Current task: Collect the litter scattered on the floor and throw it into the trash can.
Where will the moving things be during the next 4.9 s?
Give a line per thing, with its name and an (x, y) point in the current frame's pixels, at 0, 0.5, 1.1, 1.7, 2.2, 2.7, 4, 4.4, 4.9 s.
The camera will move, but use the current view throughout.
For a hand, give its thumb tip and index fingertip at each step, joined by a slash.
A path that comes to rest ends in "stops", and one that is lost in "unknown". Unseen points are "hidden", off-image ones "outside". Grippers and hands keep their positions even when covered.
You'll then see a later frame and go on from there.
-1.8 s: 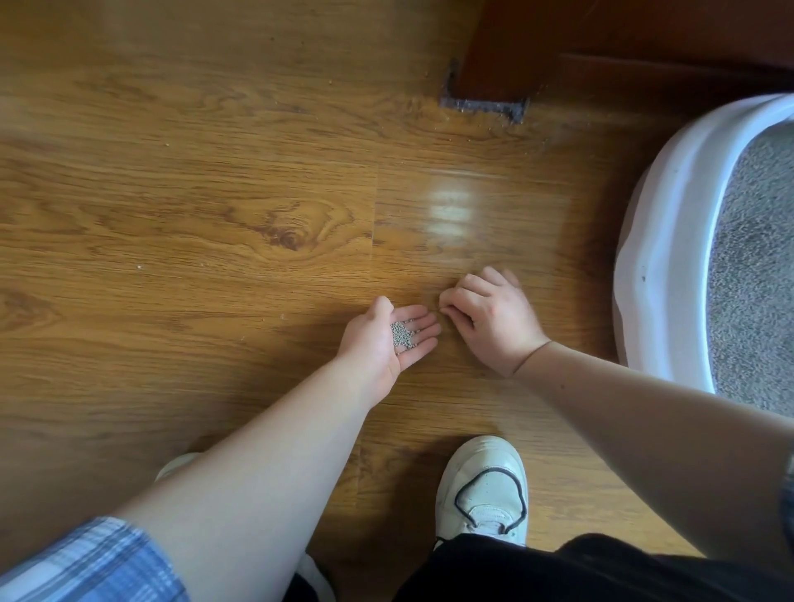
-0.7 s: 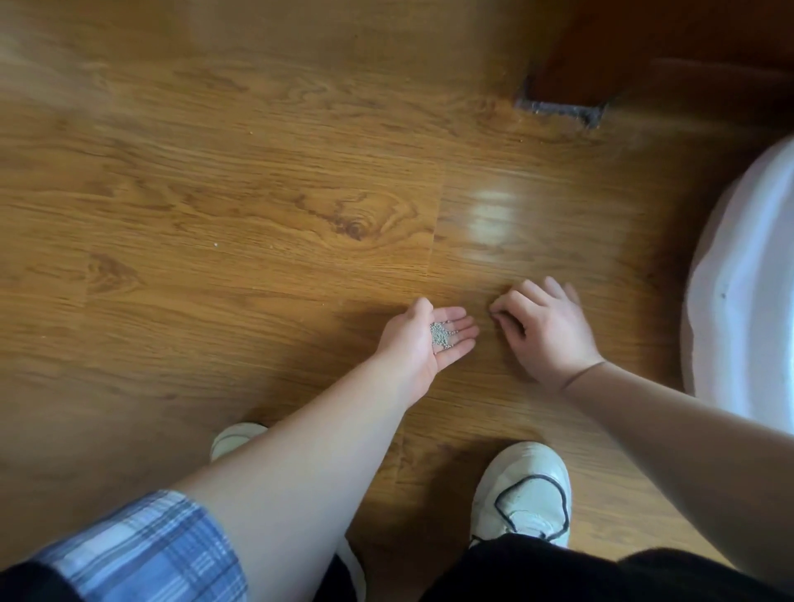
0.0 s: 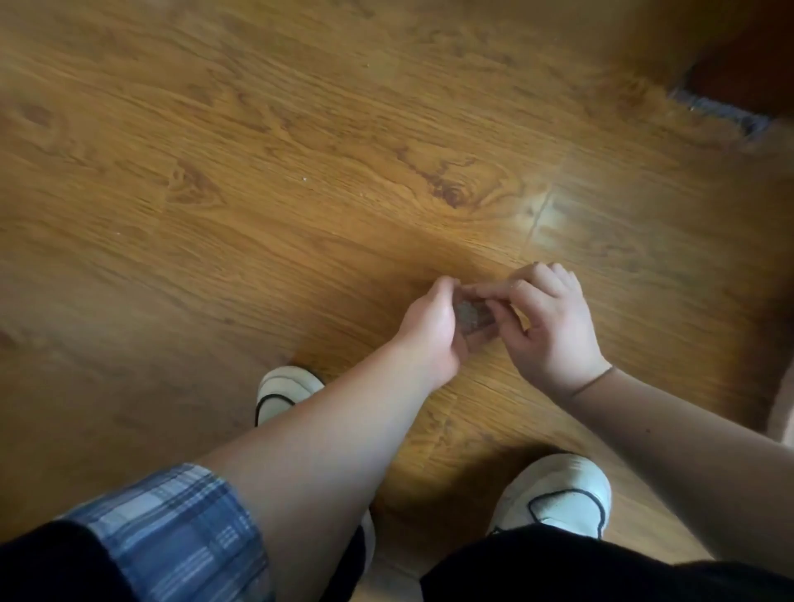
handful of grey cat litter granules: (468, 315) (265, 258) (392, 218) (565, 240) (543, 258) (547, 283) (538, 288) (535, 296) (543, 309)
left hand: (456, 286)/(489, 292) (239, 242)/(272, 226) (374, 192)/(413, 185) (560, 209)/(605, 216) (539, 228)/(579, 234) (544, 254)/(586, 263) (535, 259)/(573, 270) (533, 269)/(569, 279) (539, 284)/(578, 296)
right hand: (496, 296)/(479, 285) (335, 367)/(319, 308) (430, 296)/(450, 234) (601, 316)/(632, 262) (626, 289)/(641, 239) (648, 383)/(690, 342) (587, 380)/(603, 330) (614, 340)/(636, 310) (604, 313)/(613, 311)

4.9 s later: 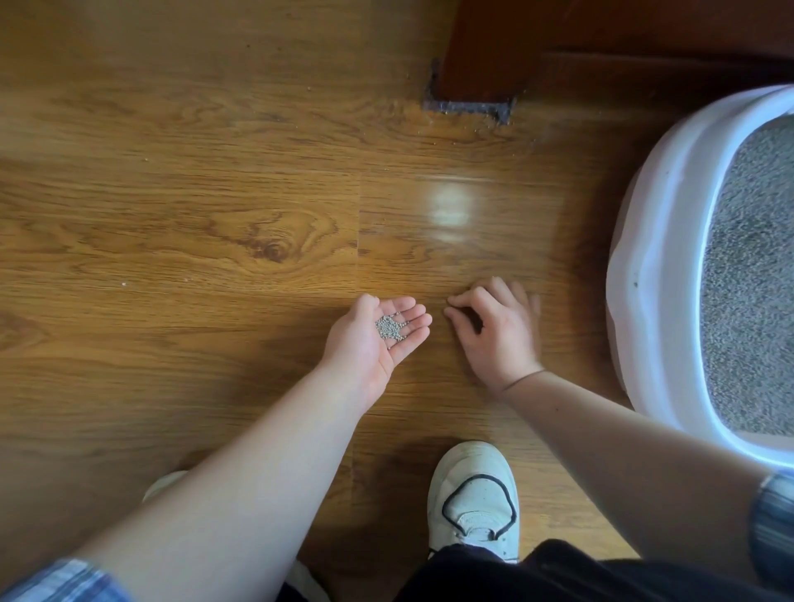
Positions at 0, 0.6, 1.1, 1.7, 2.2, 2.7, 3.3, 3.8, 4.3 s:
handful of grey cat litter granules: (390, 328) (407, 331) (384, 328) (378, 327) (381, 327) (385, 324) (402, 338) (386, 341) (383, 336)
left hand: (378, 306)/(414, 305) (390, 306)/(427, 310) (373, 304)/(407, 305) (366, 304)/(401, 304) (368, 304)/(402, 304) (370, 302)/(406, 304) (386, 308)/(423, 314) (372, 318)/(407, 320) (370, 316)/(404, 317)
right hand: (451, 308)/(457, 303) (438, 312)/(438, 315) (477, 317)/(474, 273) (462, 342)/(457, 298) (445, 317)/(447, 285) (443, 296)/(446, 298) (425, 328)/(417, 321) (447, 311)/(451, 291) (456, 334)/(454, 298)

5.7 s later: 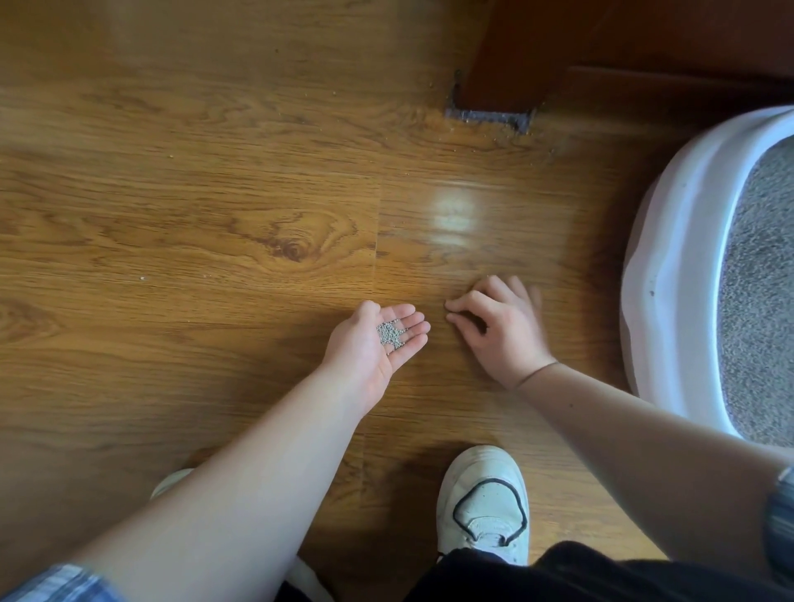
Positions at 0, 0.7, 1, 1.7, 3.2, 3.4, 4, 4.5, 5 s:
handful of grey cat litter granules: (391, 334) (415, 345) (398, 343) (402, 339) (407, 333) (412, 334) (403, 333) (406, 334) (397, 331)
left hand: (378, 314)/(412, 314) (401, 318)/(435, 321) (384, 323)/(419, 323) (384, 316)/(418, 317) (391, 313)/(425, 313) (395, 312)/(431, 314) (384, 315)/(420, 314) (385, 312)/(420, 314) (378, 313)/(413, 311)
right hand: (450, 312)/(452, 306) (429, 329)/(426, 331) (454, 314)/(457, 301) (439, 301)/(439, 308) (463, 303)/(463, 307) (465, 301)/(461, 307) (457, 305)/(458, 309) (450, 306)/(443, 292) (454, 296)/(452, 304)

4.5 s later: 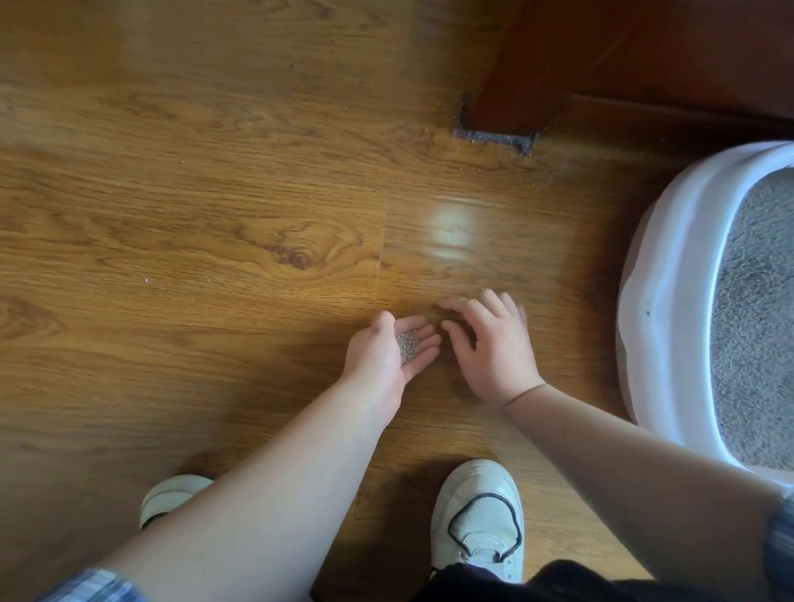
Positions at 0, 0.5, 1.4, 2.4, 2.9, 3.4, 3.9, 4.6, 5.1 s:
handful of grey cat litter granules: (407, 345) (399, 342) (164, 260) hidden hidden hidden hidden hidden hidden
left hand: (387, 323)/(422, 326) (381, 324)/(415, 322) (123, 228)/(185, 169) unknown
right hand: (451, 319)/(445, 305) (456, 309)/(453, 317) (302, 229)/(293, 139) unknown

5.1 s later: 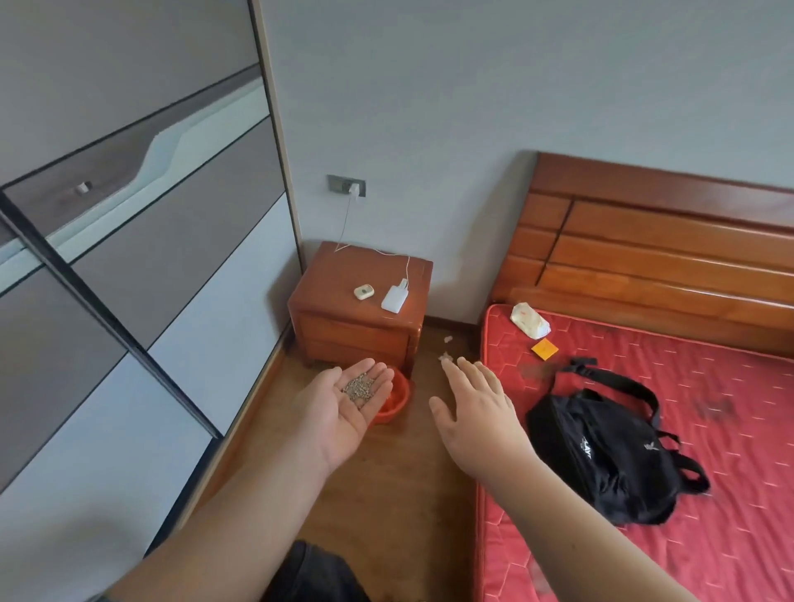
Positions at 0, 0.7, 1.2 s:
handful of grey cat litter granules: (360, 389) (363, 279) (370, 327)
left hand: (340, 374)/(373, 371) (355, 270)/(372, 274) (364, 322)/(375, 323)
right hand: (434, 392)/(448, 350) (403, 272)/(416, 262) (404, 319)/(412, 311)

